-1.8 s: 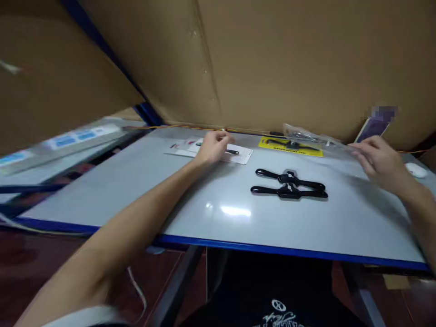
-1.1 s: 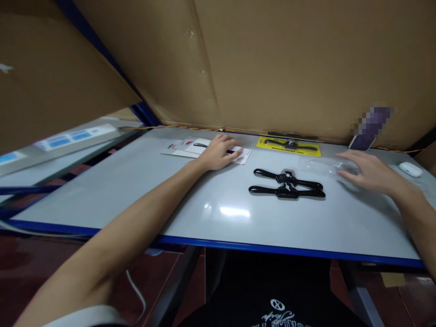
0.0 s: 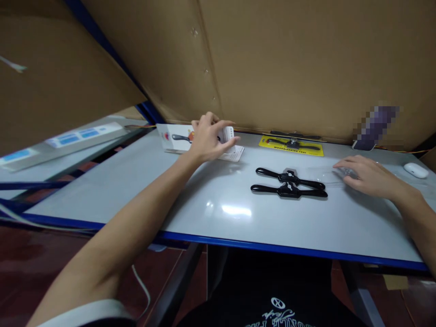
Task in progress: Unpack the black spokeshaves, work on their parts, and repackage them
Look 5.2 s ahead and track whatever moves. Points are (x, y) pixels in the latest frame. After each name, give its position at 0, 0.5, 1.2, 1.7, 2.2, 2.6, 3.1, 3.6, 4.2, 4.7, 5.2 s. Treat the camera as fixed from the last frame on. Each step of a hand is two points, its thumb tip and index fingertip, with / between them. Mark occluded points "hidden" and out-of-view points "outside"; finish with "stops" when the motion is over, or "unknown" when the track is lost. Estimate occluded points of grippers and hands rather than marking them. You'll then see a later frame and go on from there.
black spokeshave: (294, 144) (294, 144) (294, 144) (294, 144) (294, 144) (294, 144) (294, 144) (294, 144) (295, 152) (293, 156) (294, 157)
printed backing card: (196, 139) (202, 150) (201, 149) (200, 150) (201, 149) stops
printed backing card: (291, 149) (291, 149) (291, 149) (291, 149) (291, 149) (291, 149) (291, 149) (291, 149) (292, 155) (290, 160) (291, 161)
clear plastic blister: (337, 175) (331, 176) (368, 159) (373, 175) (368, 174) (363, 173) (383, 173) stops
clear plastic blister: (293, 145) (293, 145) (293, 145) (293, 145) (293, 145) (293, 145) (293, 145) (293, 145) (294, 153) (292, 157) (293, 158)
left hand: (238, 138)/(233, 125) (241, 153)/(240, 145) (240, 149)/(240, 148) (239, 147)/(238, 147) (239, 146)/(239, 147) (232, 145)/(231, 145) (228, 145)/(224, 144) (234, 142)/(233, 145) (245, 152)/(238, 160) (251, 157)/(255, 155) (254, 160)/(259, 156)
right hand: (343, 175)/(331, 170) (333, 183)/(328, 174) (372, 161)/(368, 161) (381, 175)/(373, 172) unknown

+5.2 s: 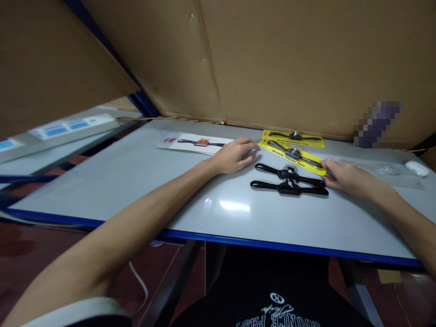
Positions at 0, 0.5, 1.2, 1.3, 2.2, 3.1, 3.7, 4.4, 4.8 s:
printed backing card: (292, 157) (294, 155) (295, 157) (295, 157) (302, 157) (297, 157) (291, 160) (290, 161) (288, 160)
left hand: (254, 156)/(259, 152) (254, 157)/(260, 152) (255, 156)/(261, 151) (255, 156)/(260, 152) (273, 173)/(278, 165) (267, 179)/(271, 173) (267, 185)/(276, 175) (263, 154)/(246, 157) (260, 152)/(245, 152)
right hand: (324, 177)/(320, 172) (332, 174)/(316, 167) (334, 165)/(325, 169) (328, 167)/(326, 174) (313, 178)/(314, 170) (322, 169)/(322, 158) (322, 170)/(318, 161) (322, 170)/(322, 164) (322, 169)/(318, 164)

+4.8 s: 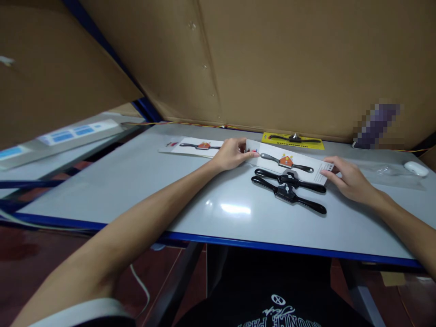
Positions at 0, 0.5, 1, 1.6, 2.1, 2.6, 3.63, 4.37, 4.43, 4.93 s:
black spokeshave: hidden hidden hidden hidden hidden (300, 165) (289, 158) stops
printed backing card: (287, 162) (286, 162) (284, 161) (283, 160) (282, 159) (263, 151) (238, 142) (212, 150) stops
clear plastic blister: hidden hidden hidden hidden hidden (305, 167) (290, 160) stops
left hand: (260, 154)/(245, 154) (258, 153)/(242, 152) (256, 152)/(241, 150) (254, 150)/(243, 148) (250, 146)/(242, 148) (234, 138)/(227, 139) (204, 127)/(204, 132) (187, 131)/(177, 133) (188, 131)/(177, 132) unknown
right hand: (321, 171)/(318, 166) (325, 176)/(312, 164) (326, 170)/(313, 160) (324, 170)/(313, 159) (322, 169)/(312, 159) (322, 170)/(313, 159) (326, 168)/(316, 159) (331, 165)/(320, 156) stops

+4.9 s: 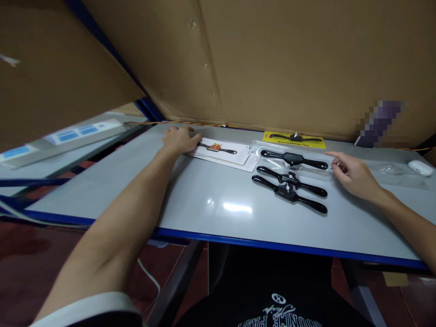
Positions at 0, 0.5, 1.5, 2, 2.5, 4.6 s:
black spokeshave: (292, 158) (292, 158) (298, 160) (300, 162) (297, 164) (294, 171)
clear plastic blister: (292, 159) (292, 159) (291, 157) (291, 157) (293, 154) (368, 162)
right hand: (332, 164)/(321, 155) (332, 164)/(322, 155) (331, 164)/(333, 164) (321, 169)/(333, 162) (329, 169)/(329, 166) (397, 155)/(397, 152)

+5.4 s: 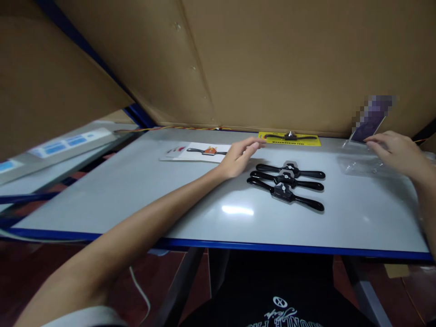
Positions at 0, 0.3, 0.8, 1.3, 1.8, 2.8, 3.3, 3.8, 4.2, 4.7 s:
black spokeshave: (291, 136) (291, 136) (291, 136) (291, 136) (289, 144) hidden hidden hidden hidden (312, 153)
printed backing card: (290, 141) (289, 141) (289, 141) (290, 140) (288, 147) (287, 153) (290, 152) (289, 150) (281, 147) (271, 144)
clear plastic blister: (368, 153) (365, 166) (361, 160) (377, 163) (374, 158) stops
clear plastic blister: (290, 137) (289, 138) (289, 138) (291, 137) (288, 143) hidden hidden hidden hidden (313, 154)
left hand: (258, 144)/(265, 145) (267, 139)/(270, 129) (268, 143)/(271, 134) (277, 144)/(274, 135) (272, 145)/(270, 145) (258, 148)/(252, 140) (255, 149)/(252, 145) (253, 144)/(248, 147) (245, 136)/(239, 139) (234, 129)/(229, 133)
right hand: (367, 145)/(362, 146) (371, 158)/(364, 154) (357, 153)/(353, 149) (338, 153)/(332, 154) (325, 158)/(321, 139) (318, 154)/(319, 152) (320, 153)/(320, 149) (318, 152)/(324, 150) (318, 149)/(316, 149) (314, 149)/(313, 148)

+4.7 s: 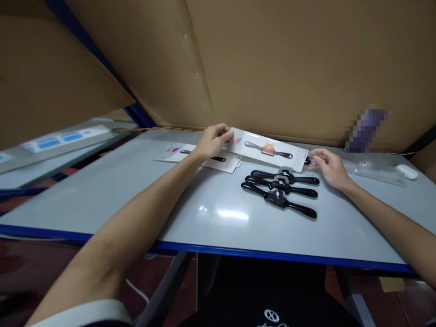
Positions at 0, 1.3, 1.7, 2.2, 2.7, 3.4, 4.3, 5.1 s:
black spokeshave: (307, 161) (287, 156) (291, 152) (288, 161) (287, 165) stops
printed backing card: (268, 150) (208, 139) (207, 143) (202, 153) stops
clear plastic blister: (309, 162) (284, 155) (289, 151) (286, 158) (285, 161) (341, 140) (357, 166) (370, 170)
left hand: (233, 133)/(228, 138) (166, 121)/(172, 124) unknown
right hand: (310, 156)/(309, 155) (306, 159)/(314, 156) (314, 156)/(317, 155) (319, 165)/(306, 162) (313, 174)/(303, 164) (368, 161)/(364, 143) (354, 166)/(352, 158) (316, 171)/(315, 163)

